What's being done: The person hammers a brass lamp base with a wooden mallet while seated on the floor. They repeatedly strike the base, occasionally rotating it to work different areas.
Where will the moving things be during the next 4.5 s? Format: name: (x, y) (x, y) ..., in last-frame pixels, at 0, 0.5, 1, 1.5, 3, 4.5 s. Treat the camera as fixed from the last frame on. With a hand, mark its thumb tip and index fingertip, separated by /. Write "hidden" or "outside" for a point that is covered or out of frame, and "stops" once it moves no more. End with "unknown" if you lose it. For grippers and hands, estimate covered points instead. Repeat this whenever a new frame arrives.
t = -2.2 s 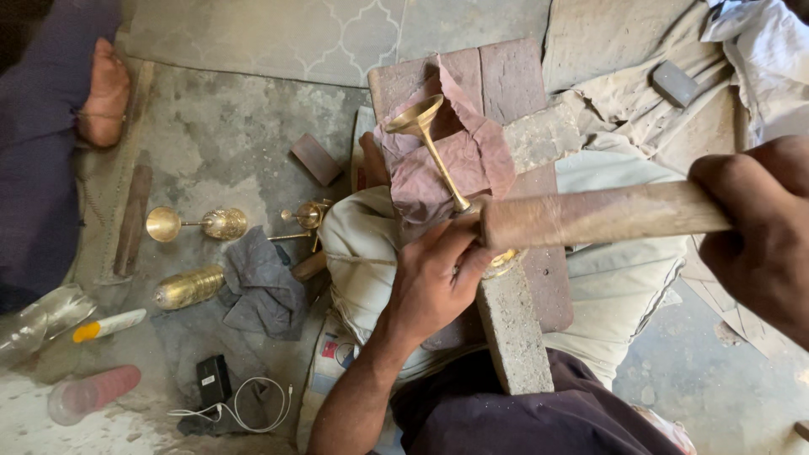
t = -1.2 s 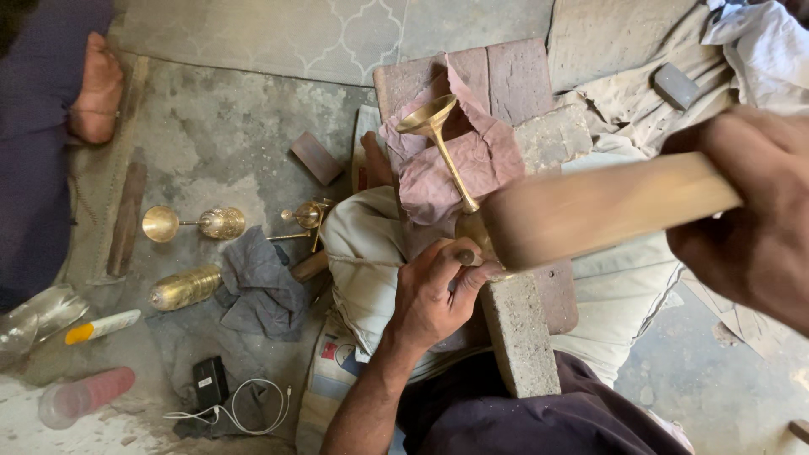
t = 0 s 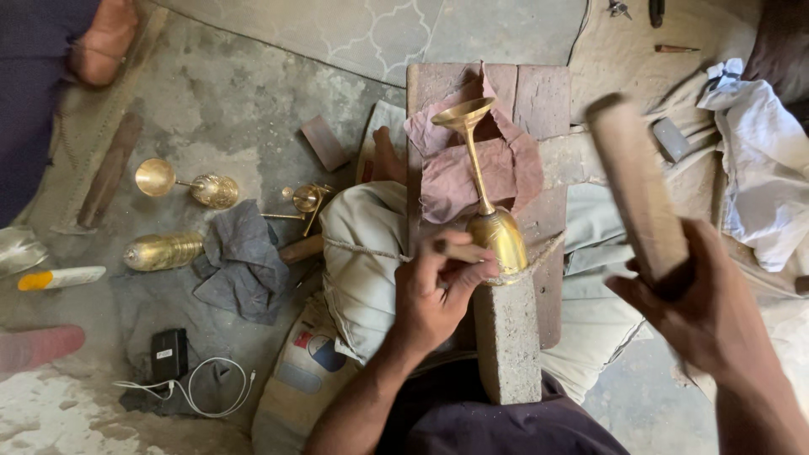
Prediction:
wooden mallet stick: (640, 200) (793, 301) (784, 385) (780, 349) (743, 312) (661, 263)
small metal chisel: (465, 253) (542, 259) (564, 281) (548, 267) (548, 272) hidden
left hand: (492, 267)/(471, 240) (534, 282)/(553, 247) (523, 270)/(575, 272) (537, 284)/(564, 249) (529, 279)/(562, 256) (540, 280)/(539, 251)
right hand: (618, 282)/(662, 235) (721, 339)/(763, 305) (717, 356)/(749, 334) (725, 339)/(741, 328) (719, 310)/(733, 297) (719, 282)/(734, 249)

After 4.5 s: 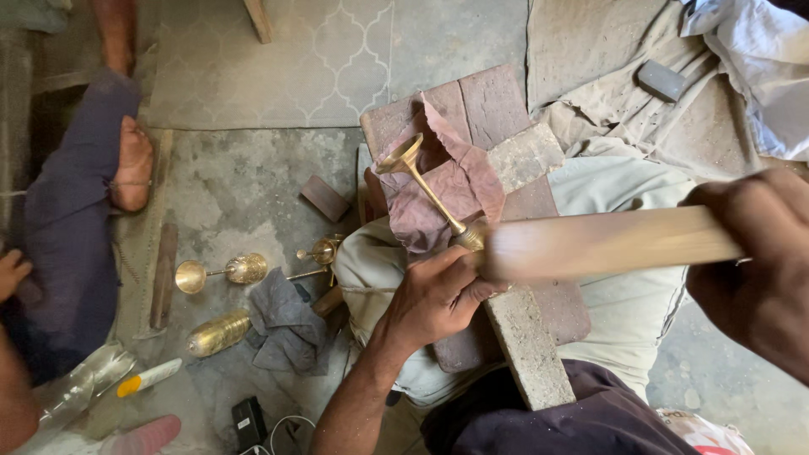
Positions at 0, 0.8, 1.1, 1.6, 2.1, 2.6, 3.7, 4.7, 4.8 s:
wooden mallet stick: (626, 243) (721, 199) (685, 96) (531, 105) (545, 163) (563, 119) (627, 141) (605, 215) (700, 151)
small metal chisel: hidden (471, 229) (478, 226) (472, 236) (478, 228) (484, 221) (523, 213) (524, 238) (524, 240)
left hand: (503, 291)/(493, 263) (492, 241)/(471, 232) (497, 238)/(474, 228) (495, 241)/(473, 233) (495, 234)/(474, 214) (505, 236)/(484, 218) (510, 234)/(514, 213) (490, 258)/(521, 221) (493, 261)/(514, 229)
right hand: (690, 248)/(693, 212) (666, 260)/(703, 249) (656, 211)/(693, 167) (604, 184)/(603, 126) (630, 163)/(624, 130) (649, 168)/(642, 124) (650, 214)/(648, 181) (673, 222)/(674, 201) (667, 229)/(679, 201)

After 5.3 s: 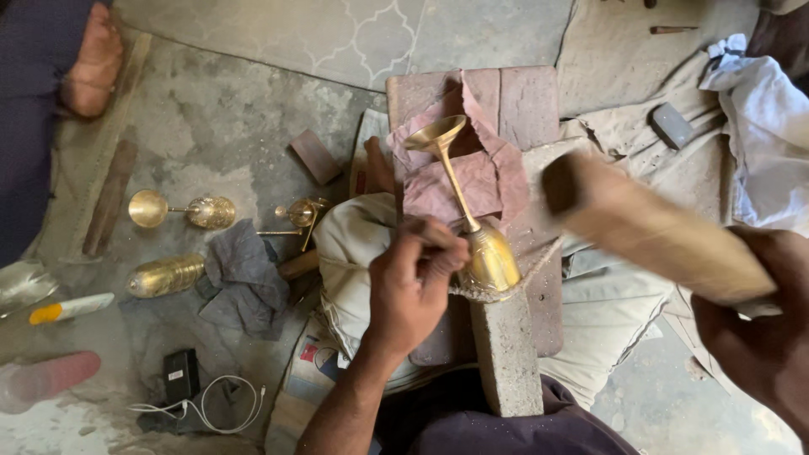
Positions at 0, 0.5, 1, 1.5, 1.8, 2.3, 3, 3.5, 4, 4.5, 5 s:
wooden mallet stick: (670, 238) (589, 179) (501, 180) (473, 186) (480, 208) (468, 214) (481, 289) (484, 313) (570, 296) (725, 104) (614, 192)
small metal chisel: (440, 238) (458, 234) (451, 245) (438, 257) (445, 259) (444, 264) hidden hidden (413, 259) (515, 222) (519, 231)
left hand: (467, 250)/(460, 245) (479, 255)/(464, 247) (472, 262)/(456, 255) (463, 266)/(455, 268) (465, 267)/(456, 266) (469, 269)/(460, 272) (484, 292)/(468, 283) (490, 303)/(477, 285) (461, 266)/(439, 253) (531, 239)/(515, 211) (534, 243)/(514, 213)
right hand: (689, 274)/(708, 237) (649, 225)/(679, 177) (611, 196)/(595, 136) (595, 185)/(574, 122) (593, 201)/(554, 155) (598, 206)/(557, 157) (620, 269)/(583, 206) (634, 295)/(609, 230) (692, 289)/(690, 234) (679, 225)/(722, 182) (669, 202)/(669, 182)

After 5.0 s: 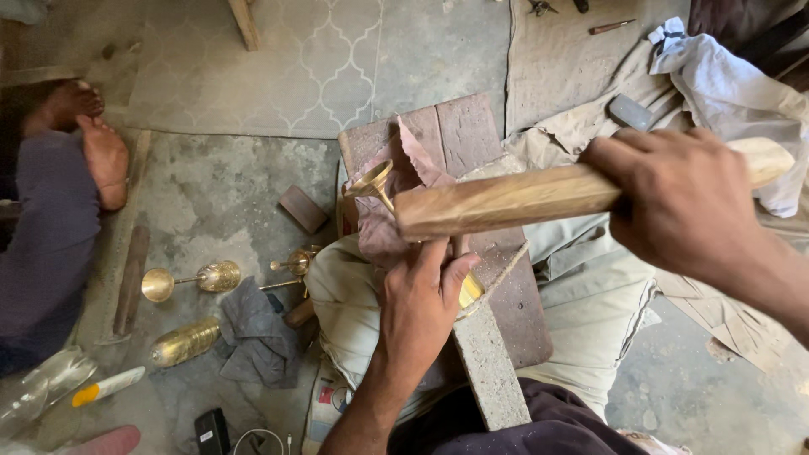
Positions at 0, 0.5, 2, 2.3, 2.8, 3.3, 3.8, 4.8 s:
wooden mallet stick: (556, 193) (555, 172) (572, 215) (588, 206) (641, 173) (640, 178) (559, 239) (578, 243)
small metal chisel: (460, 248) (468, 236) (498, 239) (496, 243) (493, 245) (492, 252) hidden hidden
left hand: (475, 257)/(453, 231) (483, 262)/(463, 232) (487, 258)/(489, 234) (484, 264)/(485, 234) (473, 264)/(483, 239) (461, 272)/(481, 245) (457, 272)/(480, 249) (454, 282)/(483, 256)
right hand: (608, 194)/(603, 176) (612, 213)/(601, 188) (601, 250)/(608, 231) (608, 250)/(613, 231) (603, 252)/(616, 226) (616, 258)/(624, 244) (601, 259)/(612, 237) (624, 254)/(629, 237)

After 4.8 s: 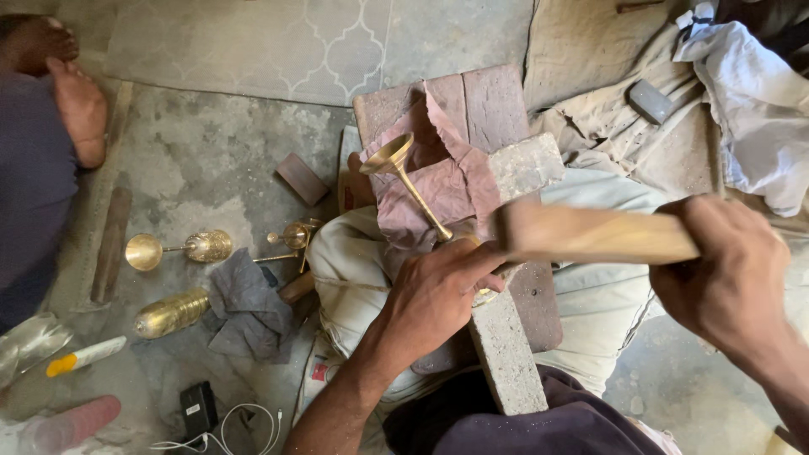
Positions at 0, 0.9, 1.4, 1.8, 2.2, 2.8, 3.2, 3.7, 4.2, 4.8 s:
wooden mallet stick: (607, 235) (586, 250) (590, 258) (510, 244) (393, 205) (385, 207) (394, 215) (382, 221) (432, 205) (421, 195)
small metal chisel: hidden hidden hidden (404, 276) (412, 303) (319, 298) (322, 296) (391, 341) (390, 273) (432, 252)
brass goblet-shaped lamp base: (437, 225) (437, 225) (437, 225) (437, 225) (441, 273) (443, 278) (444, 290) (432, 273) (440, 261) (435, 250)
twisted rope: hidden hidden (356, 290) (356, 290) (435, 302) (421, 270) (423, 277) (425, 344) (432, 328) (432, 328)
left hand: (477, 271)/(512, 245) (474, 281)/(503, 250) (476, 284)/(490, 272) (430, 280)/(422, 272) (417, 313)/(407, 295) (319, 307)/(315, 287) (322, 296)/(318, 286) (401, 321)/(391, 311) (416, 280)/(402, 259) (454, 265)/(448, 262)
right hand: (655, 249)/(664, 232) (666, 261)/(673, 242) (688, 285)/(682, 251) (557, 288)/(579, 260) (431, 268)/(470, 228) (437, 275)/(469, 233) (435, 282)/(472, 240) (427, 282)/(468, 242) (463, 281)/(494, 237) (534, 254)/(519, 192)

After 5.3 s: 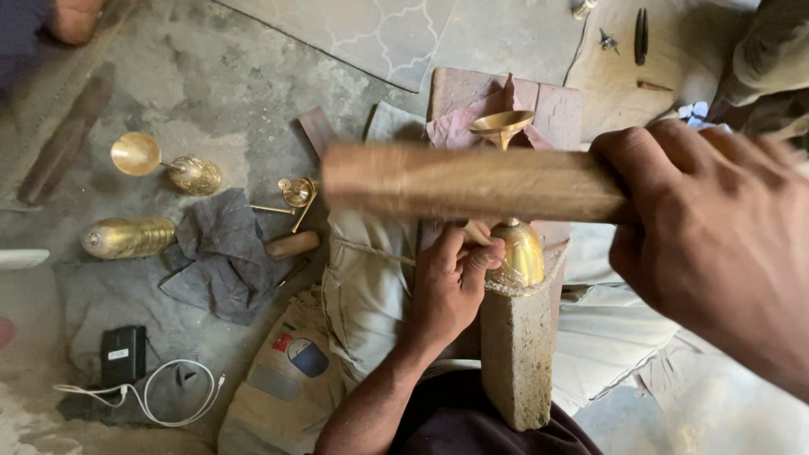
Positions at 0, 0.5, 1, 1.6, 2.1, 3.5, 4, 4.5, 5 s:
wooden mallet stick: (499, 183) (469, 179) (496, 204) (496, 228) (482, 237) (537, 251) (539, 276) (528, 307) (574, 276)
small metal chisel: (479, 235) (477, 237) (491, 242) hidden hidden hidden hidden (469, 279) (432, 273)
left hand: (497, 249)/(488, 247) (502, 251)/(494, 248) (509, 251)/(501, 246) (503, 255)/(500, 243) (504, 261)/(496, 244) (495, 282)/(485, 268) (496, 286)/(488, 270) (475, 301)/(458, 285) (487, 286)/(473, 274)
right hand: (630, 197)/(618, 154) (610, 189)/(597, 148) (628, 192)/(600, 172) (599, 206)/(572, 186) (614, 234)/(583, 194) (657, 248)/(636, 214) (668, 263)/(648, 212) (679, 276)/(662, 222) (692, 282)/(680, 230)

